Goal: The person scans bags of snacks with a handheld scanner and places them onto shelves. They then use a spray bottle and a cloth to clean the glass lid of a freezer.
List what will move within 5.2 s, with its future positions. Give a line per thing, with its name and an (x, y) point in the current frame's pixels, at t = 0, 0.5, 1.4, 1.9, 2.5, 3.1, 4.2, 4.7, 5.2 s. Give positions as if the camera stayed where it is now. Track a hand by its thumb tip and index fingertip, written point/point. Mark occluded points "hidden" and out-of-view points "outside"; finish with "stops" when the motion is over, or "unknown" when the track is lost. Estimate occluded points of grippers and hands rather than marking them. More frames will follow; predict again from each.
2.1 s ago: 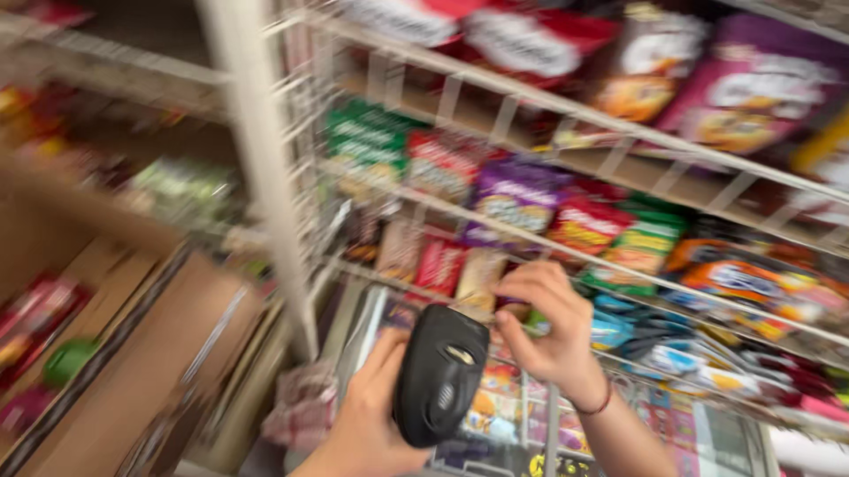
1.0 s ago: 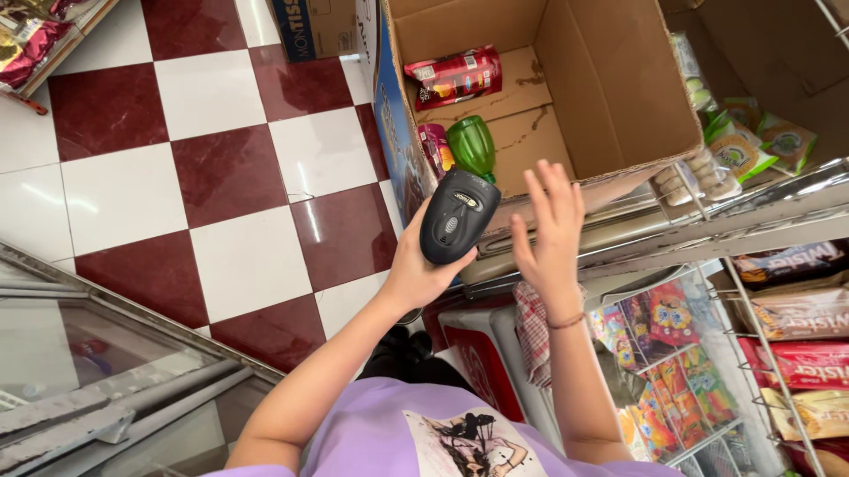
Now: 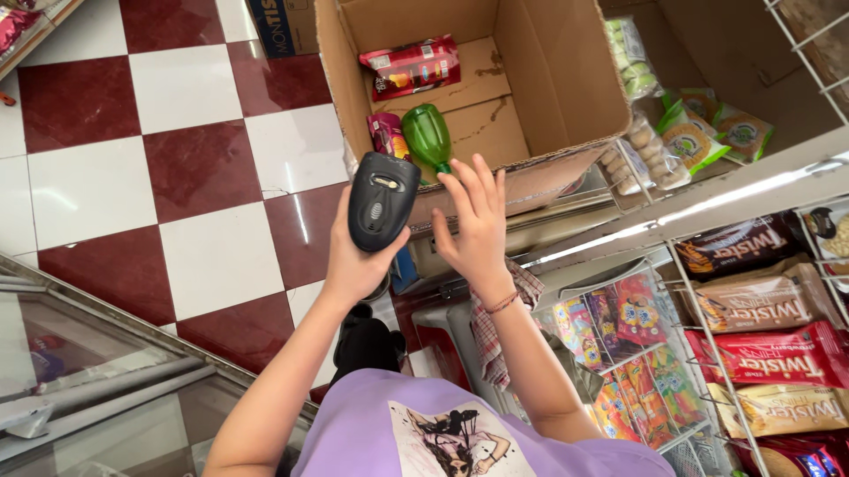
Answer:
black handheld barcode scanner: (382, 201) (382, 201) (384, 113) (451, 35) (448, 87) (446, 96) (545, 17) (476, 287) (399, 289)
magenta New Bie snack bag: (387, 135) (387, 135) (387, 135) (387, 135) (387, 132) (387, 154) (616, 193) (550, 310) (455, 272)
left hand: (408, 230)/(383, 186) (409, 228)/(388, 194) (372, 154)/(385, 102) (412, 43)/(426, 21) (418, 81)/(430, 76) (419, 87)/(432, 86) (493, 43)/(537, 72) (458, 314)/(487, 310) (401, 340)/(421, 296)
right hand: (440, 210)/(444, 174) (440, 214)/(444, 179) (449, 181)/(452, 158) (497, 61)/(507, 34) (382, 164)/(397, 171) (376, 170)/(412, 147) (557, 241)/(558, 239) (531, 316)/(533, 327) (489, 302)/(502, 264)

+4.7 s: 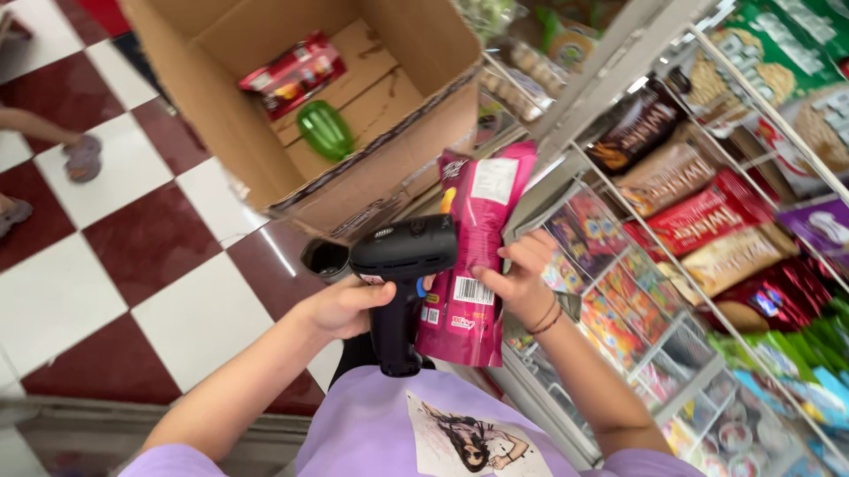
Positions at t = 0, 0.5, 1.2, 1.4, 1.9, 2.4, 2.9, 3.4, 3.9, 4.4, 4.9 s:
black handheld barcode scanner: (402, 258) (329, 287) (457, 321) (455, 330) (471, 344) (558, 393) (570, 379) (556, 346) (605, 293) outside hidden
magenta New Bie snack bag: (474, 254) (377, 247) (440, 238) (476, 223) (513, 232) (595, 253) (607, 257) (598, 282) (723, 238) hidden hidden
left hand: (391, 290)/(423, 276) (347, 333)/(355, 286) (489, 357)/(452, 307) (491, 359)/(433, 305) (503, 368)/(470, 332) (584, 420)/(563, 377) (598, 406)/(574, 370) (587, 385)/(582, 317) (651, 303)/(650, 242) outside unknown
right hand: (472, 266)/(473, 276) (425, 268)/(425, 228) (472, 276)/(451, 268) (492, 262)/(468, 256) (515, 279)/(495, 245) (607, 283)/(577, 263) (616, 296)/(596, 265) (605, 352)/(604, 287) (678, 321)/(745, 263) outside unknown

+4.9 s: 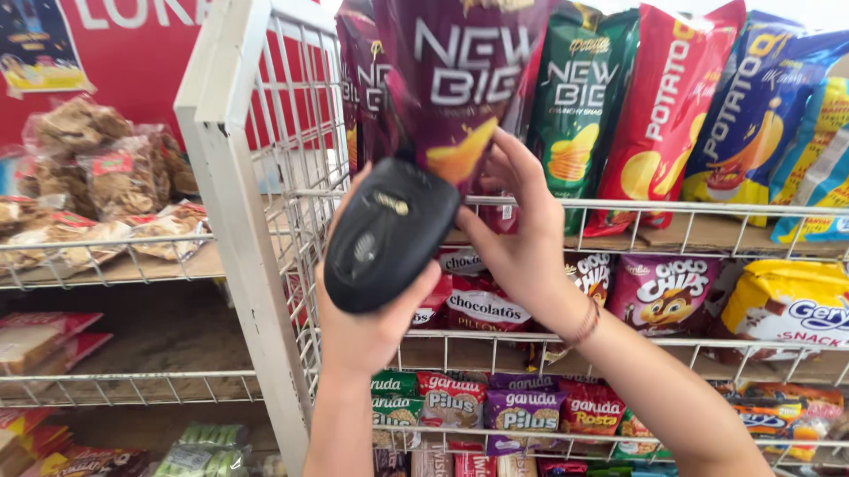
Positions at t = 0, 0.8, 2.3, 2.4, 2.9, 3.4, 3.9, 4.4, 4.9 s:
black handheld barcode scanner: (386, 236) (375, 194) (378, 183) (377, 184) (366, 177) (338, 177) (357, 176) (363, 263) outside
magenta New Bie snack bag: (458, 80) (407, 120) (420, 133) (430, 143) (429, 147) (413, 172) (416, 182) (419, 203) hidden
left hand: (434, 270)/(374, 177) (416, 222)/(405, 204) (411, 215)/(389, 193) (416, 213)/(402, 199) (404, 203)/(391, 189) (386, 193)/(359, 173) (394, 186)/(371, 168) (406, 278)/(349, 259) outside
right hand: (454, 210)/(499, 130) (435, 186)/(457, 112) (435, 184)/(441, 157) (424, 172)/(442, 153) (420, 180)/(437, 171) (427, 151)/(446, 135) (435, 162)/(439, 160) (439, 198)/(445, 189) outside

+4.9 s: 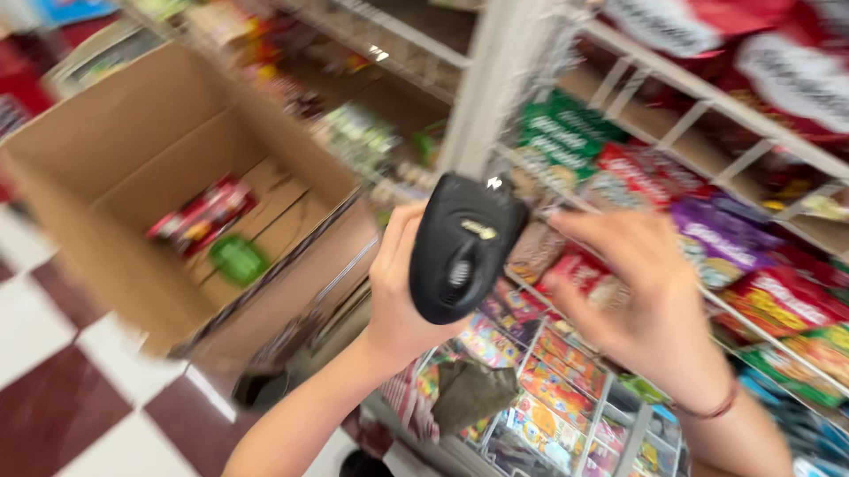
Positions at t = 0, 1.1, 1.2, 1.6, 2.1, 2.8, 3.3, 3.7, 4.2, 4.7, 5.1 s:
black handheld barcode scanner: (464, 248) outside outside outside (15, 127) (182, 245) (189, 255) (195, 263) (203, 273) stops
red New Bie snack bag: (203, 216) (203, 216) (203, 216) (203, 216) (203, 216) (203, 216) (222, 203) (218, 193) (213, 132) (64, 87) (111, 258)
left hand: (480, 271)/(450, 213) (27, 377)/(6, 350) (15, 361)/outside (41, 327)/(22, 305) (33, 175)/(6, 118) (180, 240)/(206, 232) (157, 223)/(171, 224) (166, 223)/(187, 219) (179, 156)/(176, 150) (6, 111)/(52, 69) (3, 214)/(65, 168)
right hand: (556, 272)/(564, 219) (228, 262)/(224, 250) (231, 261)/(232, 248) (194, 272)/(188, 243) (187, 283)/(192, 248) (203, 212)/(210, 202) (254, 204)/(262, 199) (250, 190)/(256, 191) (275, 140)/(279, 153) (138, 179)/(162, 174) (207, 303)/(271, 283)

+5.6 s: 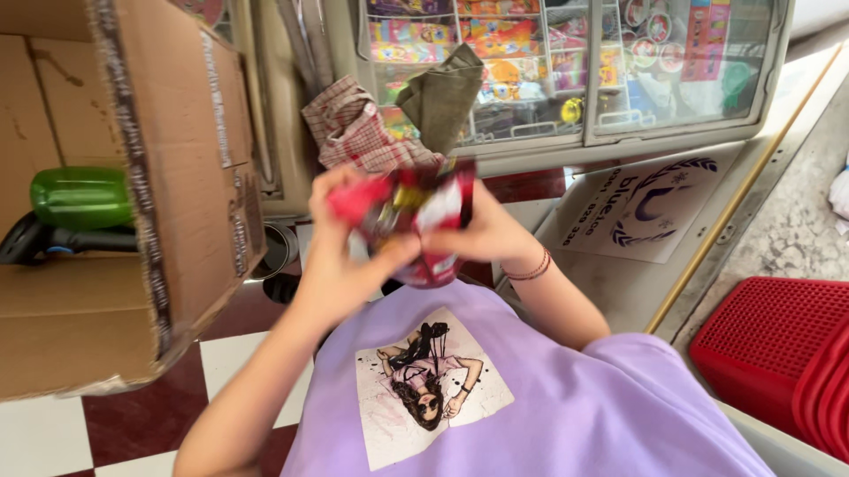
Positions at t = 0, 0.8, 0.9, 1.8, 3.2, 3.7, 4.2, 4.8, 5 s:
red New Bie snack bag: (411, 223) (537, 217) (542, 206) hidden (352, 215) (345, 218) (286, 181) (404, 256) (452, 196)
olive green cloth: (442, 95) (445, 88) (444, 91) (368, 173) (287, 396) (313, 410) (273, 381) (308, 243) (373, 183)
left hand: (410, 249)/(381, 189) (454, 110)/(466, 75) (449, 94)/(454, 69) (422, 222)/(395, 180) (366, 339)/(297, 351) (358, 345)/(317, 303) (364, 318)/(316, 280) (286, 220)/(286, 201) (352, 157)/(343, 138)
right hand: (421, 244)/(403, 190) (585, 198)/(578, 186) (585, 185)/(583, 170) (434, 165)/(399, 153) (358, 217)/(335, 222) (342, 260)/(330, 192) (335, 246)/(305, 227) (414, 240)/(387, 257) (489, 169)/(430, 182)

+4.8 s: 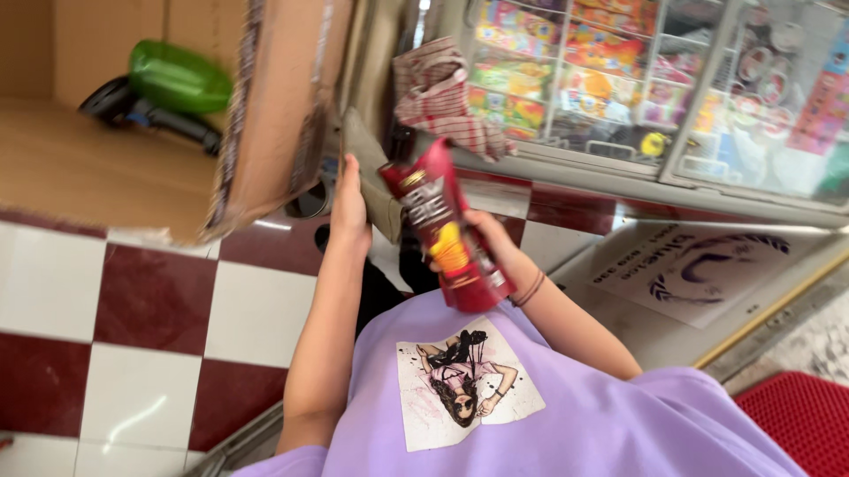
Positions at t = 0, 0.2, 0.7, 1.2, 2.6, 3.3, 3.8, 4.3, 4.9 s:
red New Bie snack bag: (448, 228) (519, 182) (610, 188) (591, 181) (488, 264) (578, 122) (556, 104) (580, 128) (563, 56)
olive green cloth: (371, 172) (461, 129) (558, 58) (560, 48) (560, 48) (560, 48) (560, 48) (560, 48) hidden
red and white checkered cloth: (440, 95) (440, 95) (440, 95) (447, 98) (555, 167) (430, 195) (496, 231) (529, 167) (376, 273)
left hand: (351, 152)/(355, 137) (433, 113)/(428, 94) (553, 70)/(525, 26) (452, 141)/(461, 107) (535, 216)/(537, 152) (415, 195)/(450, 170) (482, 258)/(473, 197) (543, 236)/(518, 159) (378, 315)/(368, 242)
right hand: (466, 212)/(432, 223) (566, 165)/(501, 160) (662, 200)/(602, 162) (647, 191)/(583, 160) (559, 183)/(505, 155) (546, 175)/(557, 96) (531, 171)/(596, 120) (543, 207)/(479, 173) (609, 75)/(565, 38)

